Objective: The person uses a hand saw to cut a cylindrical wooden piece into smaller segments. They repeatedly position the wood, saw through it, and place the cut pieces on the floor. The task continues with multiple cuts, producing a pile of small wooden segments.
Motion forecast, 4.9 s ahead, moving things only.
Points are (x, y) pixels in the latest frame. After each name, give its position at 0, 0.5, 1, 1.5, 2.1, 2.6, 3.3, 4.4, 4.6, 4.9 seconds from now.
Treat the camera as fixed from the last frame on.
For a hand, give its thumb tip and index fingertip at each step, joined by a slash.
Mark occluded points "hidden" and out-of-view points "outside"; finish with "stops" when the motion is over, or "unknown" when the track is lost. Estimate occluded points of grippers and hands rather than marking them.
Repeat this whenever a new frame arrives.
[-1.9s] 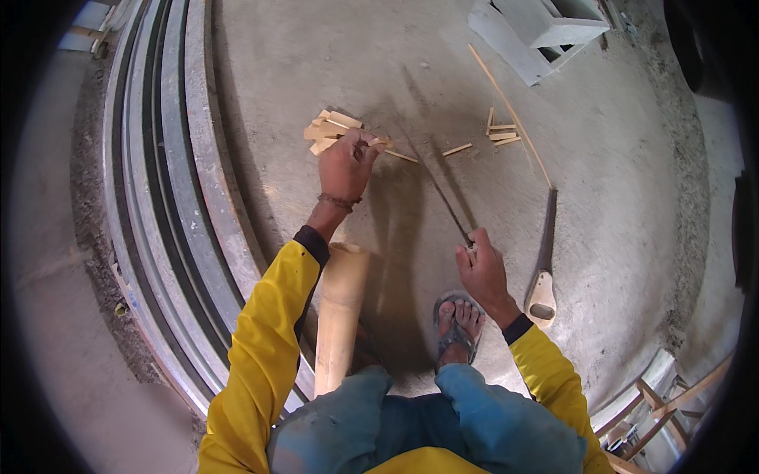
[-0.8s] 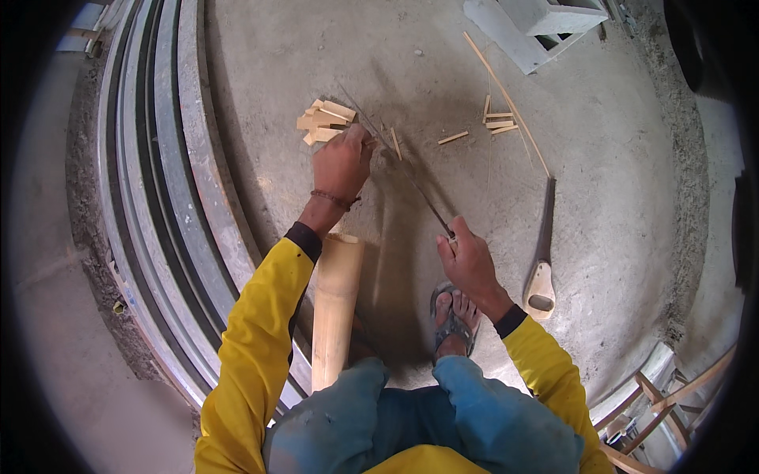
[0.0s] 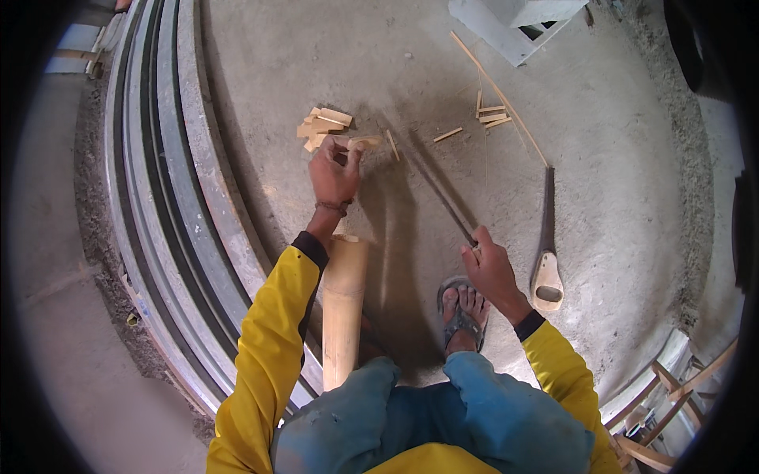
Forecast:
hand saw with wooden handle: (547, 246) (547, 246) (547, 246) (547, 246) (547, 246) (547, 246) (547, 241) (603, 238) (580, 100) (232, 245)
machete: (439, 192) (471, 201) (458, 188) (464, 183) (468, 187) stops
long bamboo pole: (343, 310) (343, 310) (343, 310) (343, 310) (343, 310) (343, 310) (343, 310) (192, 388) (179, 408) (207, 385)
short flat bamboo slat: (359, 142) (345, 141) (331, 142) stops
left hand: (359, 144)/(347, 149) (346, 142)/(340, 145) (300, 125)/(286, 123) (274, 185)/(271, 167) (243, 247)/(200, 212) (237, 250)/(196, 233) (327, 293)/(296, 269) (144, 343)/(193, 316) (129, 376)/(172, 343) (177, 347)/(197, 326)
right hand: (464, 249)/(473, 239) (480, 261)/(490, 255) (474, 253)/(484, 248) (483, 250)/(494, 241) (480, 255)/(495, 236) (484, 256)/(499, 228) (524, 269)/(537, 251) (593, 268)/(600, 264) (614, 208)/(614, 216) (409, 384)/(429, 310)

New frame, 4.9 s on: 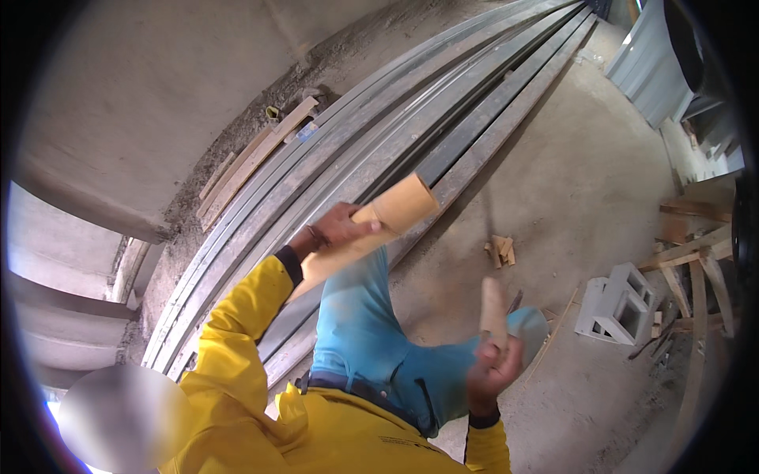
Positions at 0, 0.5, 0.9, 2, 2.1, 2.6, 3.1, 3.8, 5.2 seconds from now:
hand saw with wooden handle: (491, 275) (429, 271) (437, 278) (400, 262) (401, 262) (396, 262) (398, 285) (391, 254) (393, 273)
long bamboo pole: (338, 246) (298, 291) (296, 288) (294, 266) (294, 266) (291, 266) (292, 265) stops
left hand: (381, 229)/(371, 225) (396, 254)/(380, 243) (403, 261)/(391, 247) (394, 229)/(374, 235) stops
right hand: (486, 347)/(501, 339) (440, 327)/(452, 312) (448, 331)/(457, 313) (404, 305)/(408, 284) (404, 306)/(409, 285) (405, 312)/(404, 291) (399, 323)/(400, 303) (396, 304)/(396, 286) (393, 309)/(394, 290)

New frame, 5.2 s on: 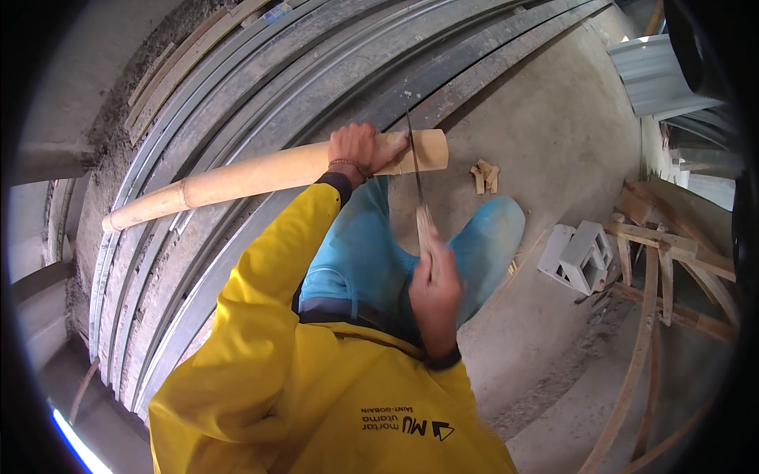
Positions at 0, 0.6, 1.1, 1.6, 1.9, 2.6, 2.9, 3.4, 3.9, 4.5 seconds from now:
hand saw with wooden handle: (421, 199) (417, 176) (418, 155) (417, 157) (423, 225) (414, 153) (415, 148) (411, 138) (411, 155) (413, 159)
left hand: (407, 140)/(371, 145) (405, 139)/(372, 143) (389, 171)/(382, 132) (387, 166)/(382, 133) (383, 162)/(377, 133) (388, 164)/(377, 136) (392, 165)/(380, 135) (391, 163)/(380, 136) (381, 155)/(380, 131) (380, 163)/(379, 134)
right hand: (423, 244)/(428, 222) (419, 237)/(424, 215) (422, 197)/(425, 176) (423, 206)/(425, 185) (426, 263)/(431, 244) (417, 204)/(419, 182) (422, 211)/(424, 190) (417, 187)/(418, 168) (418, 199)/(421, 178) (416, 212)/(421, 191)

